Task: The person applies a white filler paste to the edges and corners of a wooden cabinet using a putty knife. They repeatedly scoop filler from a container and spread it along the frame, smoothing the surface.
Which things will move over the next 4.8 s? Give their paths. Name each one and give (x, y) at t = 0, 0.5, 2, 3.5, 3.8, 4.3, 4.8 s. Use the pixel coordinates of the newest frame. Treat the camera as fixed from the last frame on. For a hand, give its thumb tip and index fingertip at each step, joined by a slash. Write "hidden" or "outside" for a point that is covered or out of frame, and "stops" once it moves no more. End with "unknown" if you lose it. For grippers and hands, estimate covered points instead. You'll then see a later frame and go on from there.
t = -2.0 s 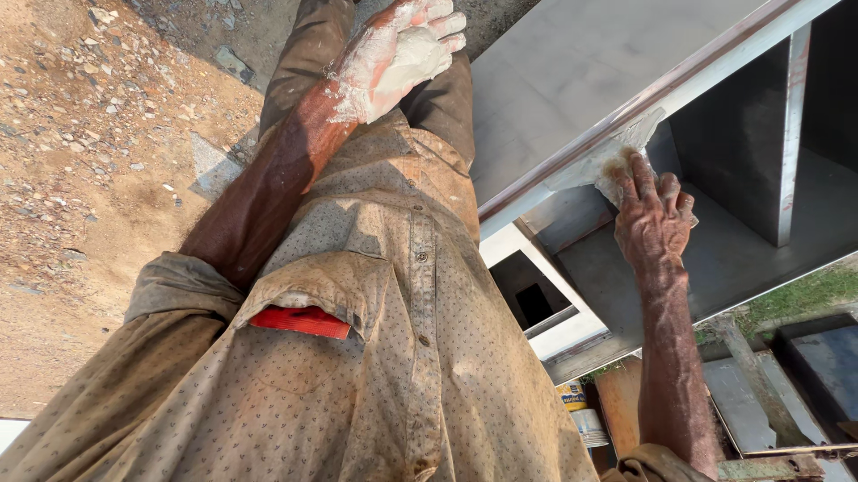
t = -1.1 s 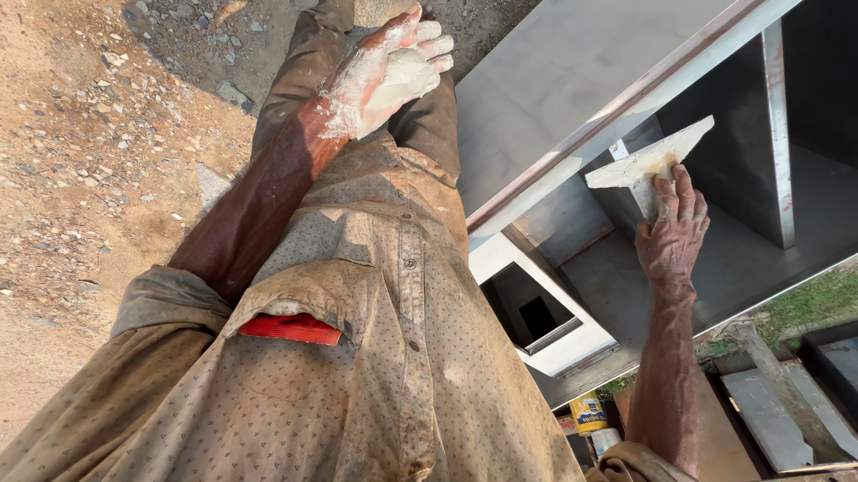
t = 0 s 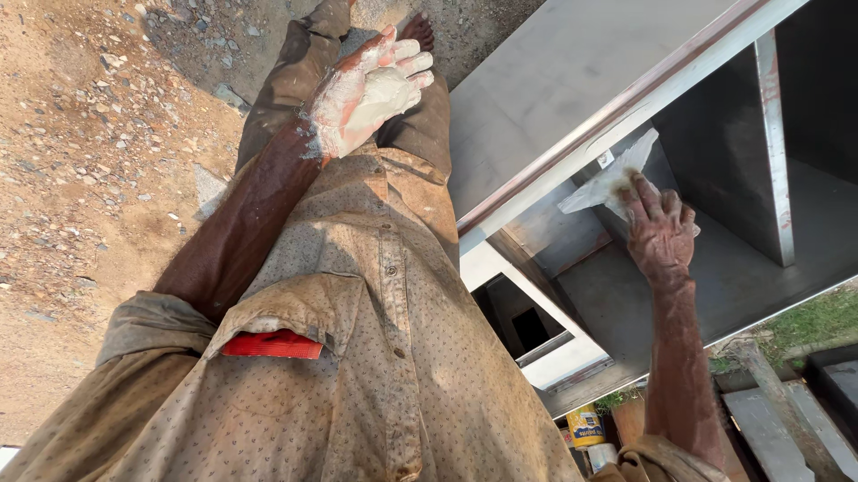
T-shaped putty knife: (614, 181) (623, 148) (630, 216) (584, 189) (590, 202) (564, 206) (483, 108)
lump of white filler paste: (386, 92) (384, 87) (412, 99) (364, 68) (365, 66) (426, 113) outside
left hand: (387, 31)/(392, 59) (379, 30)/(418, 41) (414, 41)/(452, 58) (333, 17)/(383, 8) (333, 18)/(389, 7) (432, 35)/(494, 84) outside
right hand: (634, 219)/(626, 180) (652, 187)/(642, 156) (605, 266)/(624, 220) (606, 246)/(588, 199) (610, 262)/(597, 218) (549, 266)/(558, 212) (453, 171)/(502, 121)

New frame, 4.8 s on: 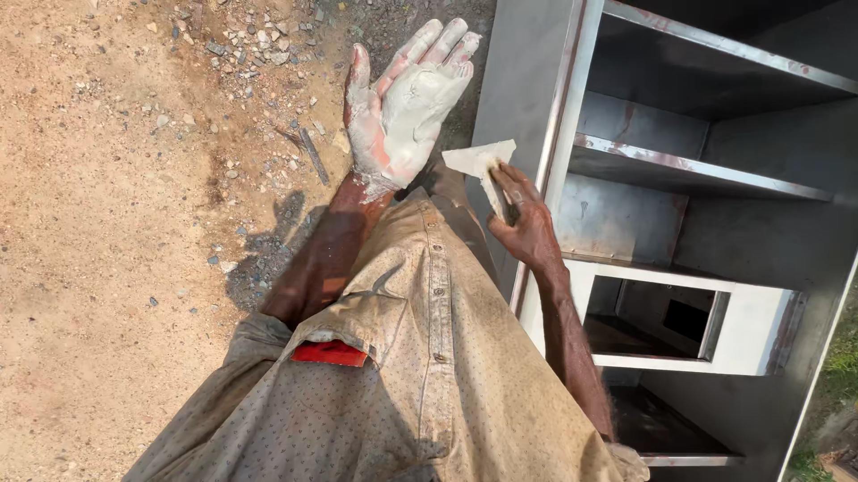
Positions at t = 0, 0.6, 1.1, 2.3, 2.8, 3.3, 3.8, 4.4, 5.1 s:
T-shaped putty knife: (484, 166) (605, 133) (628, 237) (546, 79) (512, 231) (499, 290) (537, 158) outside outside
lump of white filler paste: (417, 102) outside outside outside outside (567, 123) outside outside outside
left hand: (361, 50)/(435, 25) outside outside outside outside (622, 119)/(581, 162) outside/(662, 28) outside outside
right hand: (496, 216)/(501, 163) (604, 166)/(602, 139) (602, 204)/(610, 243) (539, 35)/(546, 85) (504, 194)/(513, 235) (484, 252)/(495, 281) (504, 178)/(520, 159) outside (466, 44)/outside

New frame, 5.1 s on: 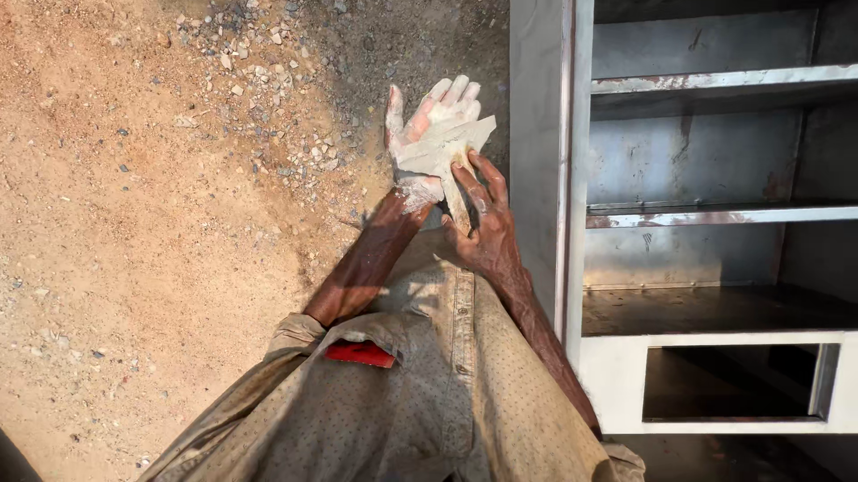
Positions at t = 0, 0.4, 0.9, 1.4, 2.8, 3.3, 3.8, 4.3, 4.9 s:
T-shaped putty knife: (446, 154) (475, 171) (567, 178) (610, 214) (610, 196) (607, 196) (621, 166) (632, 159) (617, 153)
lump of white filler paste: (442, 130) (421, 152) (403, 153) (406, 213) (399, 233) (406, 235) (410, 230) (407, 239) (406, 241)
left hand: (390, 89)/(457, 75) (425, 70)/(451, 80) (396, 90)/(403, 120) (395, 189)/(402, 192) (381, 200)/(402, 187) (386, 206)/(406, 192) (383, 206)/(400, 209) (382, 217)/(399, 216) (380, 222)/(397, 214)
right hand: (453, 219)/(462, 166) (477, 228)/(486, 171) (588, 228)/(562, 194) (659, 240)/(620, 215) (668, 215)/(623, 201) (667, 214)/(624, 201) (661, 199)/(627, 165) (679, 185)/(635, 160) (677, 158)/(629, 149)

